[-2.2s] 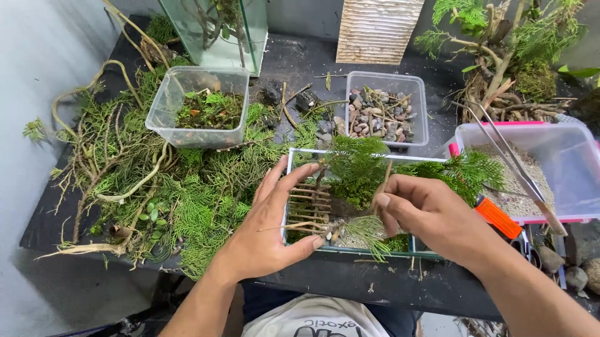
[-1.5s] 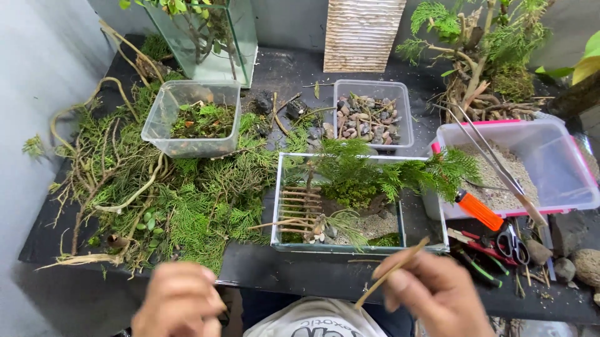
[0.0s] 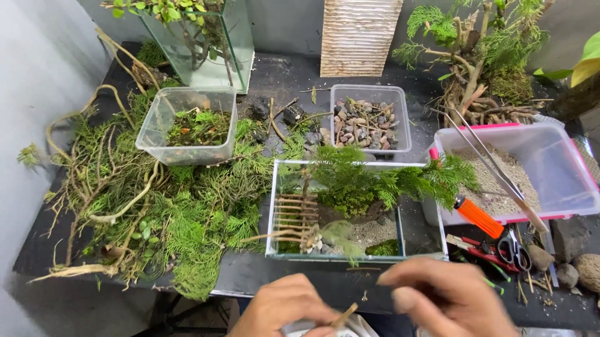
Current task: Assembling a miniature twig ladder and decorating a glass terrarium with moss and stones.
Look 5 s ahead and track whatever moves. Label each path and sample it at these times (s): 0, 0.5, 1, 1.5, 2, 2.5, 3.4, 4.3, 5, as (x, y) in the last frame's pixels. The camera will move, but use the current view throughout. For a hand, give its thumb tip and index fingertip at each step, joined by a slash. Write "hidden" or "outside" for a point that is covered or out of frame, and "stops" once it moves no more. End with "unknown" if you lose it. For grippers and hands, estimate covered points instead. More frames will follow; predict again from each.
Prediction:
short brown twig: (345, 316) (268, 249) (208, 196) (195, 229) (222, 272) (359, 332) (360, 318) (359, 318) (350, 335)
translucent hot glue stick: hidden hidden hidden hidden (460, 128) (453, 273) (361, 279) (356, 287) (345, 301)
orange lighter: (479, 217) (479, 217) (479, 217) (479, 217) (479, 217) (479, 217) (479, 217) (494, 275) (377, 292)
left hand: (332, 329)/(336, 322) (182, 259)/(198, 260) (210, 201)/(215, 197) (199, 238)/(201, 230) (225, 278)/(219, 275) outside (362, 321)/(361, 322) (361, 329)/(357, 325) outside
right hand: (398, 290)/(385, 282) (470, 112)/(462, 113) (473, 111)/(471, 111) (473, 167)/(456, 151) (461, 135)/(465, 137) (461, 264)/(451, 259) (464, 249)/(460, 240) (484, 288)/(471, 268) (379, 268)/(369, 301)

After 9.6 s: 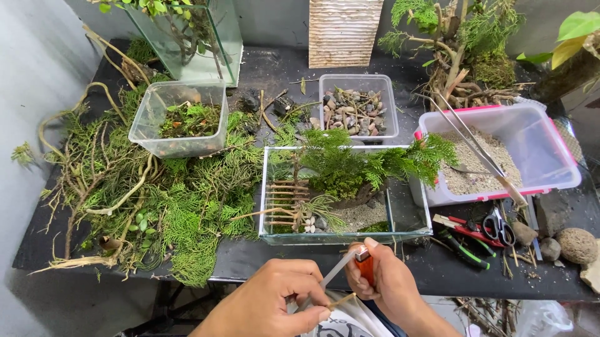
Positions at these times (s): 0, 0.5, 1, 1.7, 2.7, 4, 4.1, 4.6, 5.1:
translucent hot glue stick: (332, 273) (332, 274) (332, 276) (330, 277) (333, 279) (333, 274) (333, 274) (334, 275) (346, 268)
orange lighter: (365, 266) (364, 267) (364, 266) (364, 267) (367, 269) (373, 271) (373, 271) (368, 269) (530, 224)
left hand: (329, 312)/(329, 313) (329, 312)/(330, 312) (329, 312)/(330, 314) (328, 313)/(325, 315) (321, 314)/(314, 317) (328, 311)/(331, 311) (330, 312)/(332, 312) (329, 311)/(334, 312) (334, 303)/(335, 306)
right hand: (363, 241)/(358, 275) (362, 240)/(358, 276) (362, 240)/(358, 275) (361, 241)/(358, 277) (368, 243)/(358, 279) (371, 246)/(369, 282) (371, 246)/(370, 281) (366, 244)/(363, 277) (543, 222)/(510, 212)

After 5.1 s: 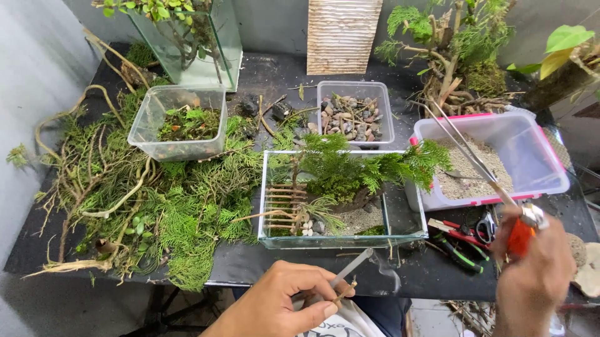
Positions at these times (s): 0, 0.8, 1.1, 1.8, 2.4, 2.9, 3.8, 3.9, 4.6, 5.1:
short brown twig: (340, 298) (337, 292) (349, 287) (335, 279) (336, 276) (331, 267) (322, 260) stops
translucent hot glue stick: (345, 272) (350, 262) (362, 255) (401, 264) (385, 264) (402, 295) (366, 288) stops
orange lighter: (523, 230) (457, 194) stops
left hand: (334, 306)/(334, 310) (340, 289)/(345, 297) (354, 287)/(359, 293) (339, 281)/(343, 278) (339, 278)/(338, 271) (337, 265)/(328, 264) (330, 266)/(319, 260) stops
right hand: (535, 228)/(503, 218) (456, 199)/(471, 182) (382, 262)/(369, 248) (398, 258)/(381, 255) (379, 270)/(378, 255) (393, 298)/(390, 283) (365, 289)/(362, 281) (364, 289)/(361, 280) (362, 287)/(359, 280) (358, 288)/(356, 280)

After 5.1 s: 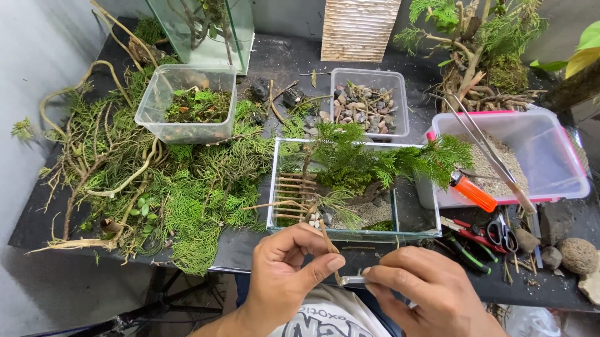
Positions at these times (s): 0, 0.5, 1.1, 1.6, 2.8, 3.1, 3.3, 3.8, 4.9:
short brown twig: (331, 251) (331, 252) (317, 250) (316, 249) (313, 247) (313, 246) (313, 246) (313, 246) (340, 269)
translucent hot glue stick: (371, 281) (370, 284) (376, 287) (375, 287) (375, 282) (373, 285) (371, 289) (370, 287) (377, 241)
left hand: (341, 260)/(329, 254) (341, 259)/(327, 253) (325, 253)/(316, 249) (320, 250)/(311, 245) (320, 249)/(311, 249) (320, 249)/(314, 246) (322, 249)/(312, 250) (315, 247)/(311, 245) (346, 272)/(346, 266)
right hand: (367, 283)/(366, 275) (367, 285)/(365, 277) (373, 291)/(370, 281) (370, 288)/(371, 278) (371, 282)/(374, 274) (369, 288)/(367, 277) (366, 291)/(362, 281) (367, 288)/(357, 278) (385, 247)/(380, 236)

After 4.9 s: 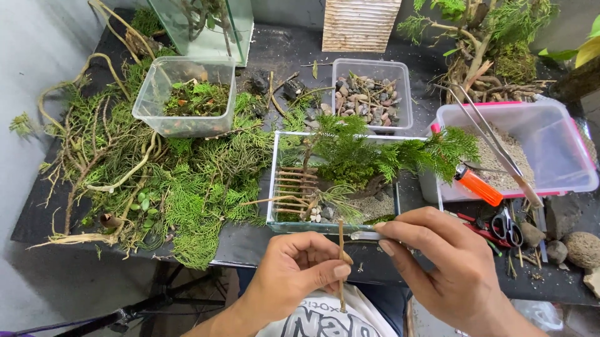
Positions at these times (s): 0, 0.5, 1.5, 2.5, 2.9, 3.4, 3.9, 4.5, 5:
translucent hot glue stick: (379, 237) (376, 236) (375, 234) (374, 235) (376, 237) (378, 238) (391, 255) (503, 76) (446, 116)
left hand: (347, 268)/(348, 262) (351, 270)/(346, 263) (351, 273)/(345, 269) (352, 273)/(347, 268) (354, 274)/(348, 269) (355, 277)/(351, 271) (353, 280)/(346, 277) (350, 278)/(344, 274) (349, 270)/(345, 268)
right hand: (387, 243)/(382, 231) (387, 240)/(382, 229) (380, 238)/(378, 229) (383, 242)/(376, 230) (377, 242)/(374, 233) (370, 241)/(381, 232) (397, 257)/(385, 249) (499, 85)/(499, 84) (447, 120)/(452, 119)

